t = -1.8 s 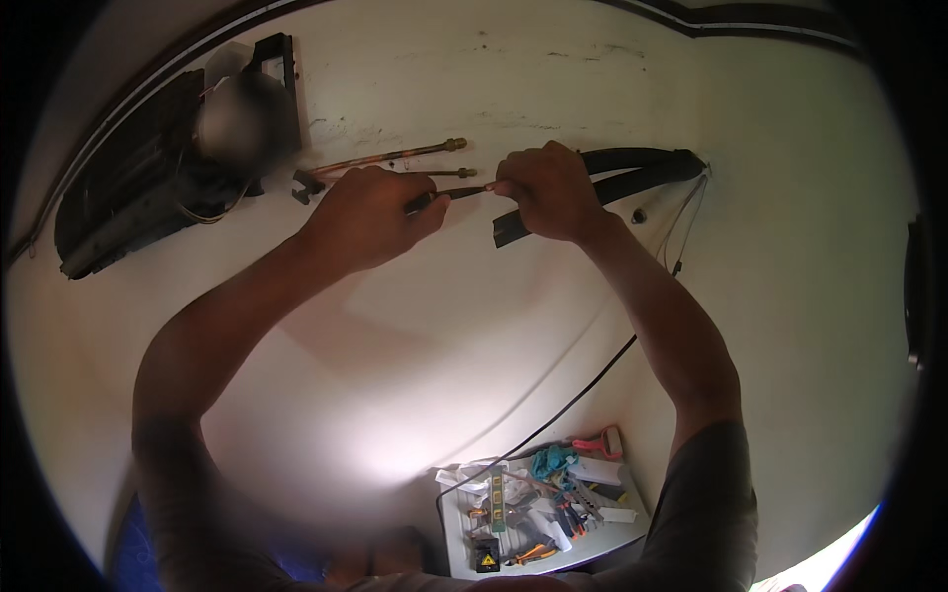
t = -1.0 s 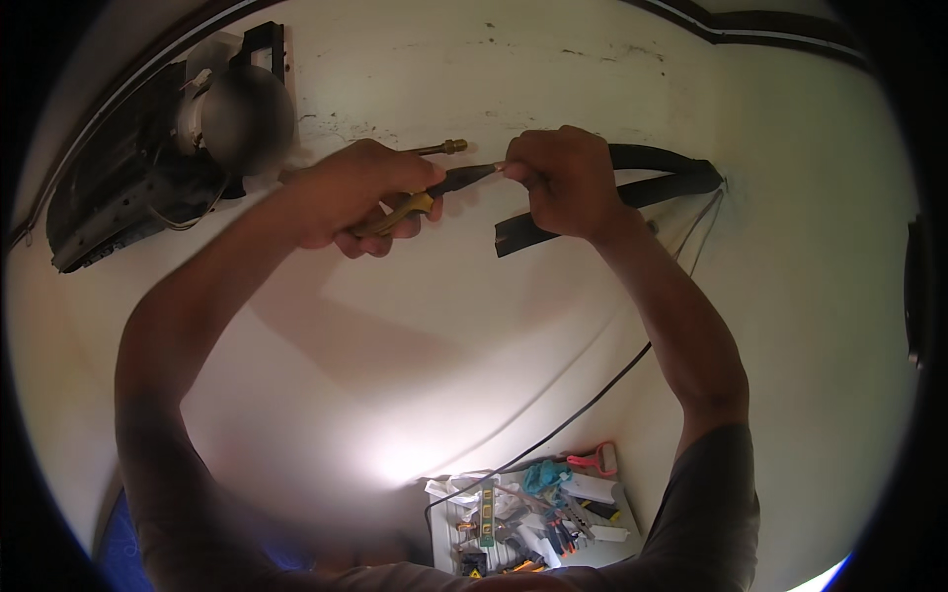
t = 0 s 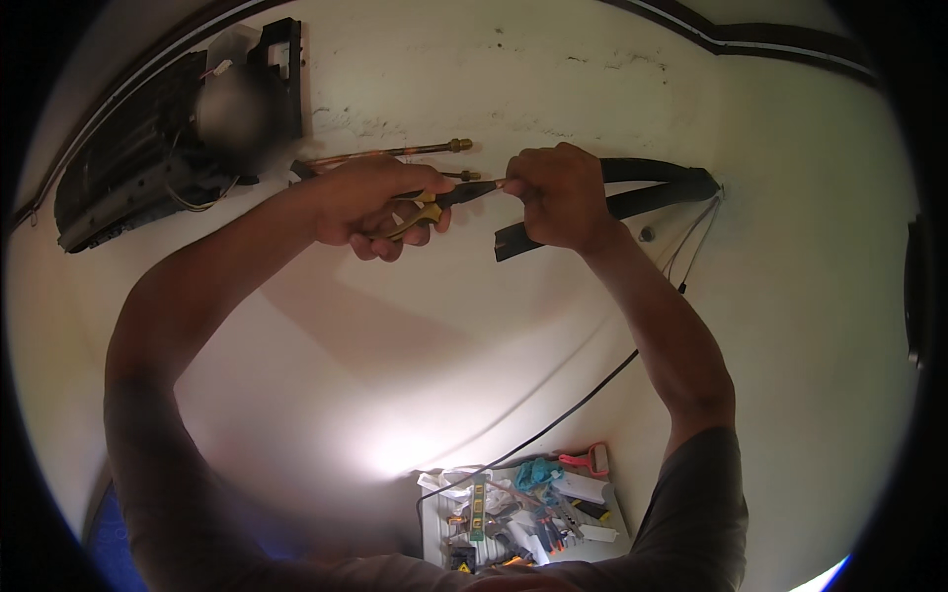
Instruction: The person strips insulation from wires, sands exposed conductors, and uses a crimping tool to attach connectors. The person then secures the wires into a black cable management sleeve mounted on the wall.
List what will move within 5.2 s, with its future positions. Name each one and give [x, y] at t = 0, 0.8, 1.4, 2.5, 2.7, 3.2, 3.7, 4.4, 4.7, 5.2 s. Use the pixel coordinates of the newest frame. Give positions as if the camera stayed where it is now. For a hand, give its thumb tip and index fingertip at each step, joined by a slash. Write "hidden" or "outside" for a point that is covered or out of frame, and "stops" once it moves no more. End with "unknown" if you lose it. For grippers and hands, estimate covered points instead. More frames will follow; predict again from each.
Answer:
yellow and black needle-nose pliers: [437, 201] [440, 182] [442, 186] [457, 183] [406, 207] [432, 399] [410, 310] [384, 591] [400, 549] [427, 454]
left hand: [447, 187]/[433, 225] [419, 222]/[456, 171] [452, 212]/[451, 212] [422, 204]/[446, 170] [400, 233]/[414, 207] [438, 418]/[442, 396] [428, 329]/[426, 305] outside [415, 552]/[409, 548] [441, 466]/[445, 454]
right hand: [503, 184]/[518, 187] [507, 172]/[518, 174] [510, 184]/[522, 185] [511, 178]/[517, 179] [513, 175]/[515, 175] [503, 209]/[503, 178] [515, 237]/[510, 218] [461, 555]/[463, 549] [451, 542]/[452, 542] [457, 482]/[465, 467]

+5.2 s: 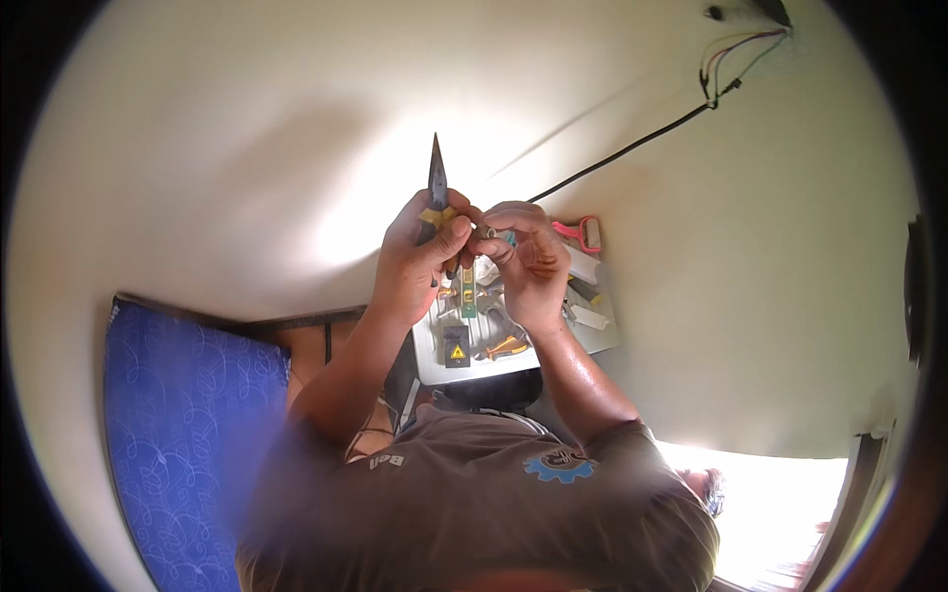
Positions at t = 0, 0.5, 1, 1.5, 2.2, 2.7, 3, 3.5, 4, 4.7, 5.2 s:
yellow and black needle-nose pliers: [437, 207] [505, 220] [480, 230] [458, 252] [577, 273] [498, 350] [566, 365] [588, 408] [530, 436] [517, 447] [512, 449]
small brass flare nut: [484, 231] [549, 239] [525, 264] [499, 244] [495, 254] [503, 322] [506, 348] [529, 392] [498, 433] [498, 432] hidden
left hand: [460, 222]/[458, 207] [532, 238]/[528, 215] [515, 235]/[496, 219] [489, 248]/[473, 214] [479, 244]/[501, 245] [457, 288]/[472, 291] [499, 322]/[511, 321] [528, 391]/[530, 384] [495, 439]/[498, 433] stops
right hand: [477, 245]/[489, 223] [542, 254]/[551, 230] [516, 286]/[537, 262] [503, 284]/[486, 286] [618, 269]/[598, 251] [494, 363]/[491, 337] [599, 357]/[573, 357] [613, 381]/[600, 382] [535, 403]/[532, 424] [525, 414]/[524, 433] [520, 415]/[517, 435]

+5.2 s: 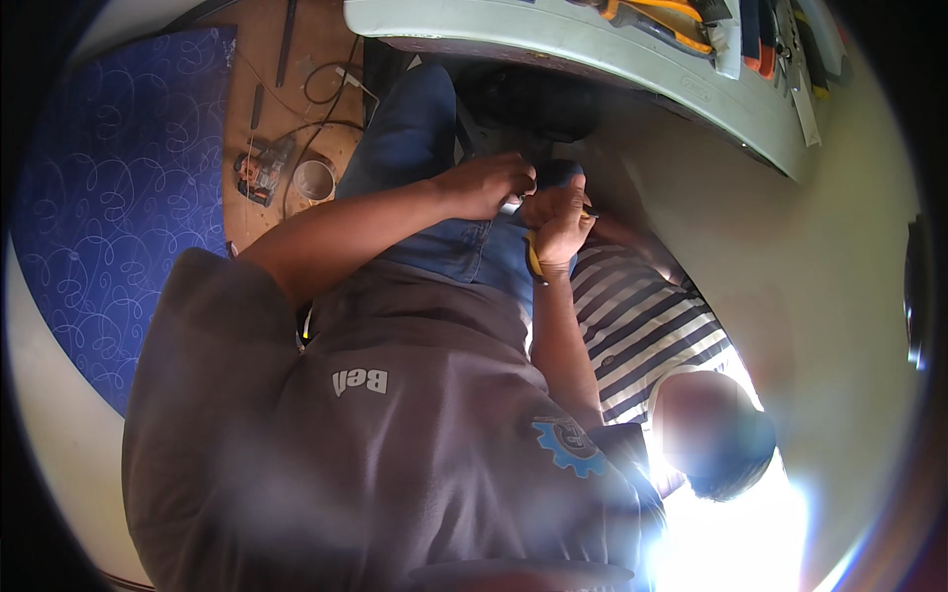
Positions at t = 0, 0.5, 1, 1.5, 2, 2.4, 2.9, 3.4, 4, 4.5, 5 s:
yellow and black needle-nose pliers: [542, 240] [542, 241] [542, 241] [554, 232] [626, 237] outside outside outside outside outside outside
left hand: [511, 201]/[529, 194] [696, 284]/[727, 267] [548, 164]/[579, 167] [516, 206]/[521, 201] [521, 187]/[539, 158] unknown
right hand: [584, 180]/[562, 215] [558, 201]/[549, 208] [589, 186]/[568, 217] [604, 180]/[580, 214] [719, 177]/[636, 165] outside outside outside outside outside outside

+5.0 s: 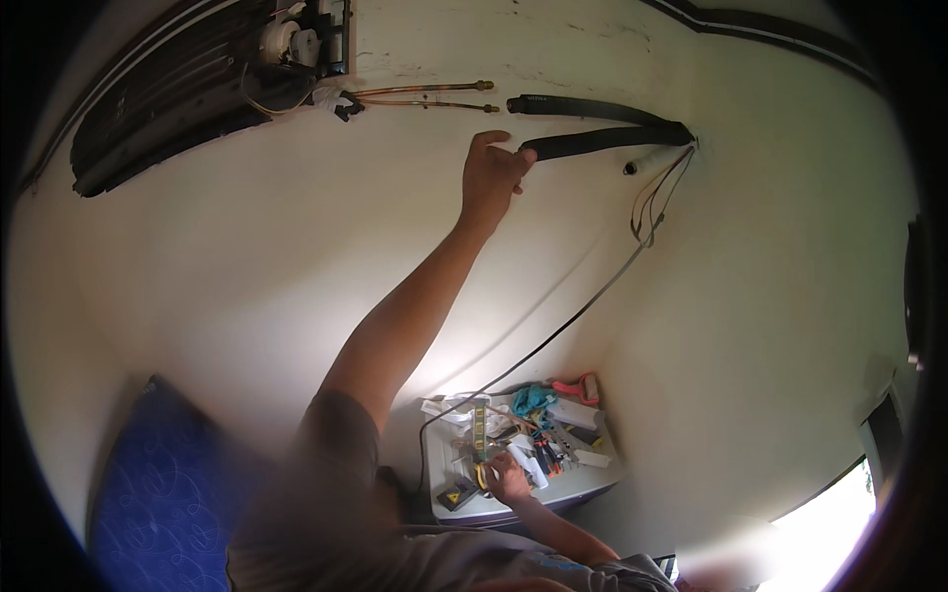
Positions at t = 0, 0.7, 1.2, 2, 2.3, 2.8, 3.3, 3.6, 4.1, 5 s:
yellow and black needle-nose pliers: [481, 471] [482, 472] [482, 472] [461, 442] [440, 370] [457, 199] [468, 180] stops
left hand: [535, 155]/[504, 135] [515, 155]/[480, 122] [460, 485]/[458, 480] [465, 432]/[466, 430] [454, 382]/[453, 369] [460, 201]/[466, 201] [472, 180]/[472, 182] stops
right hand: [486, 470]/[486, 465] [513, 476]/[516, 474] [510, 501]/[511, 489] [462, 452]/[468, 446] [523, 239]/[524, 211] [529, 165]/[530, 156] [537, 167]/[534, 157] stops

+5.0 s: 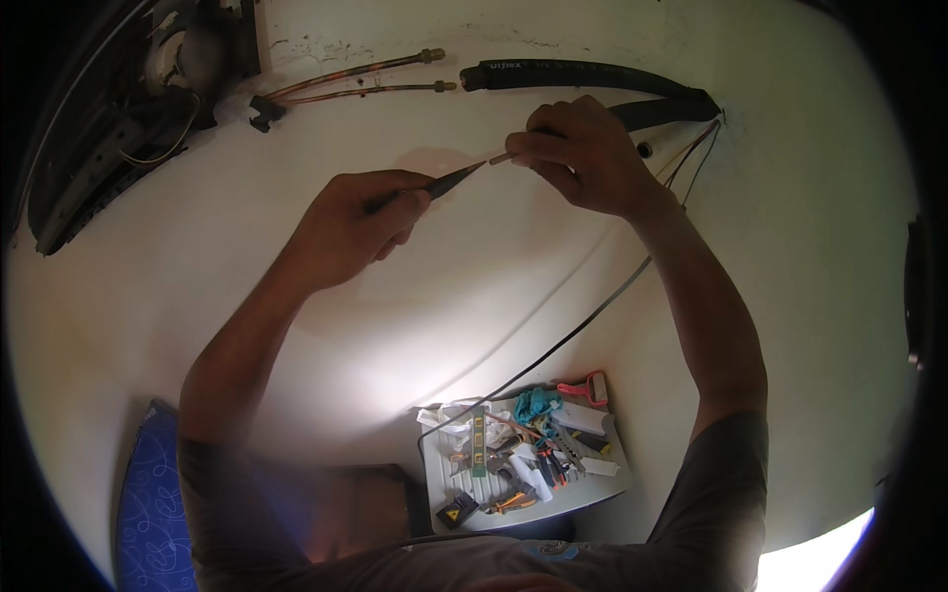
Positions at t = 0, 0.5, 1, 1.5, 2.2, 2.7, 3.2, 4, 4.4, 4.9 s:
yellow and black needle-nose pliers: [428, 189] [430, 190] [428, 189] [427, 192] [439, 199] [443, 191] [445, 182] [445, 179] [434, 187] [454, 154]
left hand: [426, 197]/[431, 197] [427, 198]/[433, 197] [423, 195]/[431, 197] [426, 200]/[427, 194] [434, 195]/[444, 209] [446, 196]/[443, 206] [457, 207]/[442, 184] [448, 199]/[444, 183] [436, 211]/[454, 190] [429, 203]/[455, 129]
right hand: [520, 165]/[515, 153] [519, 163]/[514, 151] [519, 165]/[513, 151] [518, 164]/[514, 152] [524, 167]/[525, 169] [523, 166]/[521, 172] [524, 162]/[518, 167] [527, 156]/[516, 162] [535, 159]/[528, 165] [530, 131]/[525, 138]

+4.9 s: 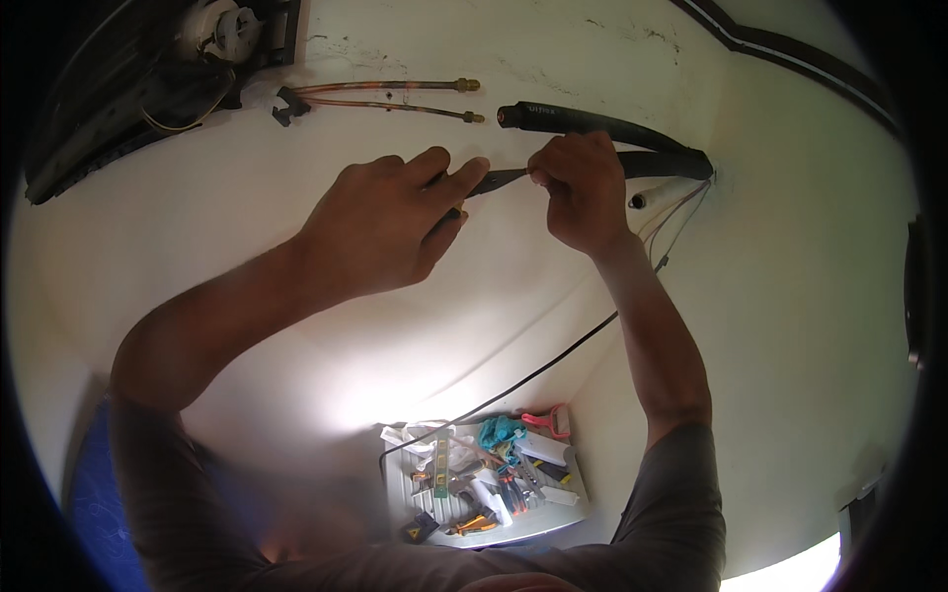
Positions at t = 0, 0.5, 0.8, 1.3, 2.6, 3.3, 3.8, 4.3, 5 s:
yellow and black needle-nose pliers: [474, 185] [456, 200] [473, 190] [489, 189] [405, 489] [439, 499] stops
left hand: [443, 228]/[482, 162] [462, 228]/[477, 209] [457, 225]/[468, 188] [445, 218]/[468, 181] [412, 502]/[406, 486] [440, 509]/[447, 484] [366, 517]/[358, 506] outside outside
right hand: [545, 173]/[542, 181] [555, 187]/[545, 193] [561, 180]/[553, 185] [551, 189]/[541, 193] [602, 342]/[604, 320] [518, 558]/[517, 557] [514, 566]/[513, 564] [590, 568]/[598, 564] [565, 546]/[575, 542]

